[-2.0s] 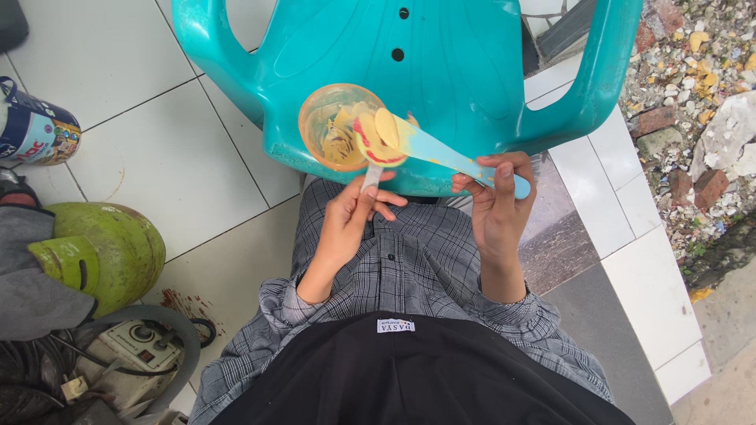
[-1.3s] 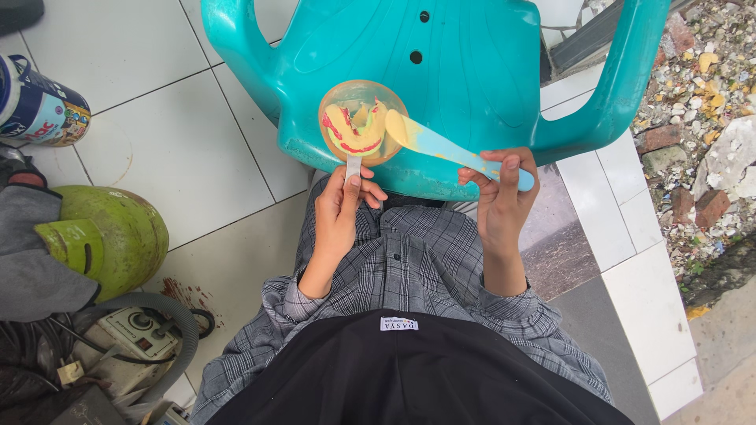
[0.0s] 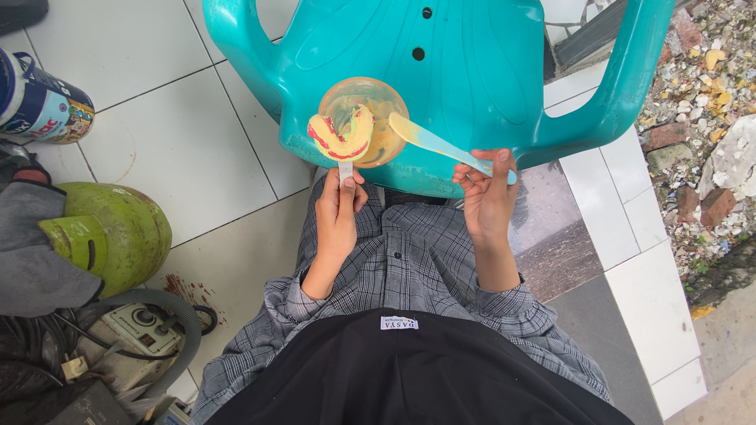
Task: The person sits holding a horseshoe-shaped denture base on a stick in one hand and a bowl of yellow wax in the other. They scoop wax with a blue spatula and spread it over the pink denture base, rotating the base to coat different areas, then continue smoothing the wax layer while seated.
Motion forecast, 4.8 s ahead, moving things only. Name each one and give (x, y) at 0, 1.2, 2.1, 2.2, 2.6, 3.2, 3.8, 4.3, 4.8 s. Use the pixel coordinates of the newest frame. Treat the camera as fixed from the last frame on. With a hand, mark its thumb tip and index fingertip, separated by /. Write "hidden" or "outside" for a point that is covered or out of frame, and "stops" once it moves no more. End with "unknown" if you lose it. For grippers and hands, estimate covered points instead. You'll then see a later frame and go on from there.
horseshoe-shaped dental tray with handle: (343, 144) (351, 145) (352, 144) (354, 145) stops
light blue spatula: (452, 150) (447, 165) (445, 164) (446, 163) (446, 162) (446, 157) (446, 159) (459, 152) (417, 157)
right hand: (509, 155)/(483, 156) (517, 161)/(483, 165) (517, 161)/(480, 163) (514, 159)/(477, 161) (514, 153)/(476, 160) (518, 140)/(479, 156) (517, 145)/(478, 157) (528, 140)/(497, 151) (449, 176)/(444, 166)

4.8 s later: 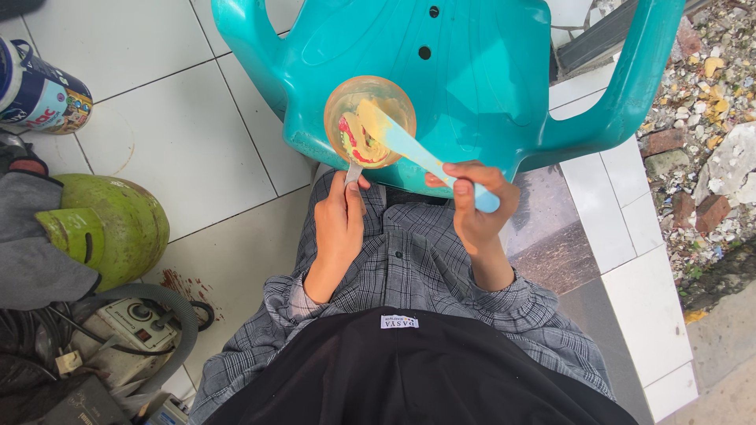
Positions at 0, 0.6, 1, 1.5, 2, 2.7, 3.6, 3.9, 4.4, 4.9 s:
horseshoe-shaped dental tray with handle: (361, 149) (362, 147) (360, 147) (359, 148) (358, 147) (357, 147) (359, 149) (360, 150) (358, 151) (341, 148)
light blue spatula: (425, 158) (406, 160) (398, 164) (399, 164) (394, 167) (398, 170) (408, 177) (418, 174) (470, 135) (414, 133)
right hand: (457, 178)/(452, 168) (424, 187)/(426, 176) (414, 192)/(415, 177) (416, 191)/(418, 180) (410, 193)/(410, 180) (413, 196)/(416, 184) (423, 204)/(427, 189) (444, 211)/(440, 185) (494, 142)/(499, 132) (423, 131)/(419, 122)

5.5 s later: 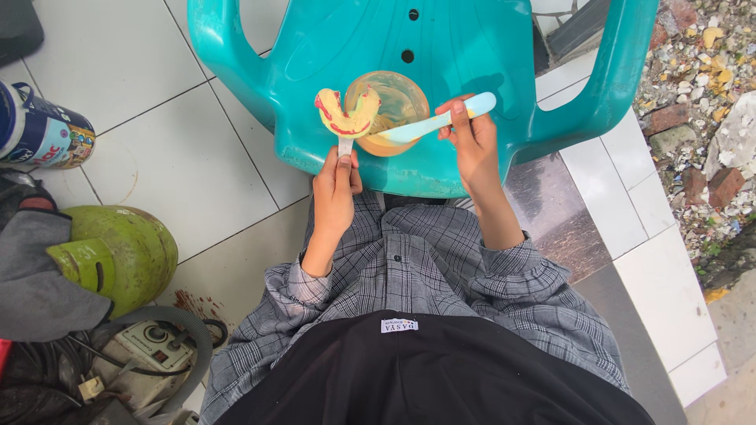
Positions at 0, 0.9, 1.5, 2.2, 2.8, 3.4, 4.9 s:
horseshoe-shaped dental tray with handle: (346, 123) (367, 124) (385, 130) (386, 129) (386, 131) stops
light blue spatula: (433, 123) (477, 126) (468, 129) (471, 130) (470, 134) (481, 137) (489, 138)
translucent orange mixing bowl: (387, 112) (396, 76) stops
left hand: (344, 156)/(355, 166) (362, 159)/(371, 168) (377, 162)/(388, 172) (379, 161)/(389, 172) (379, 165)/(390, 176) stops
right hand: (460, 103)/(443, 113) (531, 106)/(508, 120) (514, 114)/(499, 129) (519, 122)/(499, 132) (512, 130)/(497, 132) (532, 132)/(508, 137) (546, 132)/(521, 141)

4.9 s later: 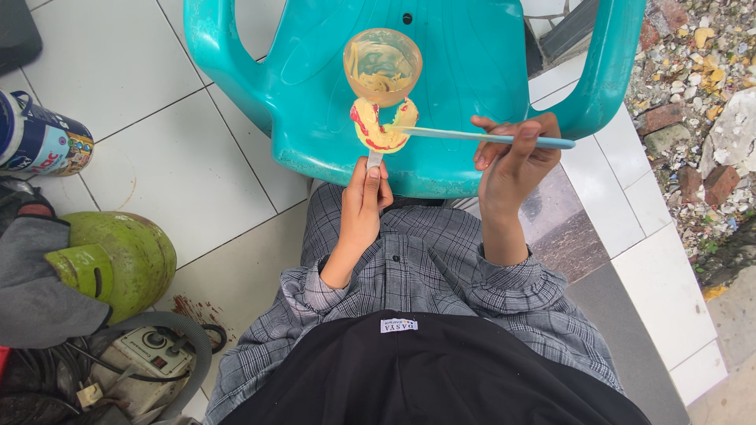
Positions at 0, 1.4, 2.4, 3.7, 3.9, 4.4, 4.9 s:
light blue spatula: (478, 137) (470, 145) (479, 150) (438, 75) (472, 105) (438, 155) (450, 154)
right hand: (534, 129)/(510, 139) (521, 137)/(501, 146) (532, 141)/(514, 152) (448, 86)/(446, 72) (508, 108)/(496, 102) (464, 167)/(465, 155) (476, 165)/(472, 153)

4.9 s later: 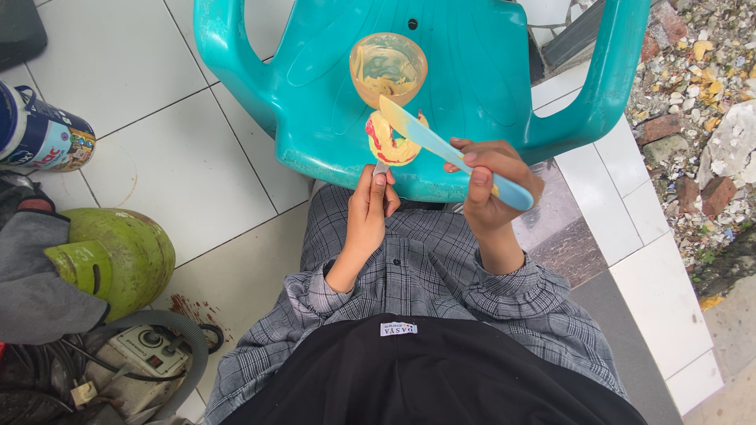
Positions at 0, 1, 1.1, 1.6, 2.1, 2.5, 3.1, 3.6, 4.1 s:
horseshoe-shaped dental tray with handle: (392, 148) (389, 146) (390, 146) (387, 145) (384, 146) (385, 145) (354, 135) (356, 137) (400, 156)
light blue spatula: (451, 153) (434, 166) (431, 167) (435, 176) (435, 174) (432, 177) (412, 72) (412, 99) (451, 197)
translucent orange mixing bowl: (389, 71) (389, 71) (389, 71) (389, 71) (389, 71) (389, 71) (389, 71) (397, 79) (439, 158)
left hand: (379, 175)/(392, 183) (377, 176)/(391, 184) (377, 175)/(392, 185) (376, 176)/(391, 185) (375, 176)/(389, 185) (374, 177)/(389, 186) (353, 167)/(368, 174) (355, 171)/(370, 178) (386, 187)/(401, 196)
right hand: (477, 165)/(473, 153) (452, 182)/(453, 168) (450, 183)/(450, 169) (452, 190)/(451, 176) (454, 189)/(454, 175) (454, 193)/(453, 178) (415, 72)/(414, 59) (405, 111)/(410, 99) (437, 208)/(442, 197)

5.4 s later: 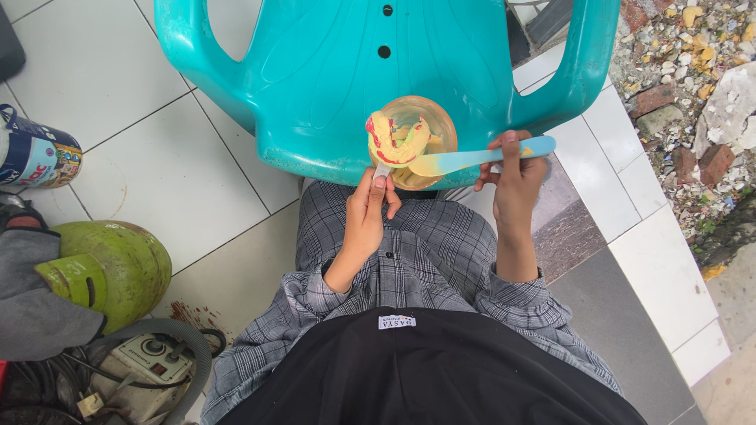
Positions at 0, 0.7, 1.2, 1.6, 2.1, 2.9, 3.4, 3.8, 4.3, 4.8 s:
light blue spatula: (482, 156) (507, 178) (478, 201) (478, 201) (479, 214) (490, 192) (492, 194) (484, 196) (486, 188) (484, 189)
right hand: (511, 133)/(495, 149) (542, 181)/(536, 174) (470, 222)/(497, 201) (464, 224)/(493, 201) (471, 235)/(494, 209) (488, 208)/(505, 193) (495, 210)/(509, 194) (484, 208)/(501, 195) (489, 196)/(504, 190) (488, 196)/(505, 193)

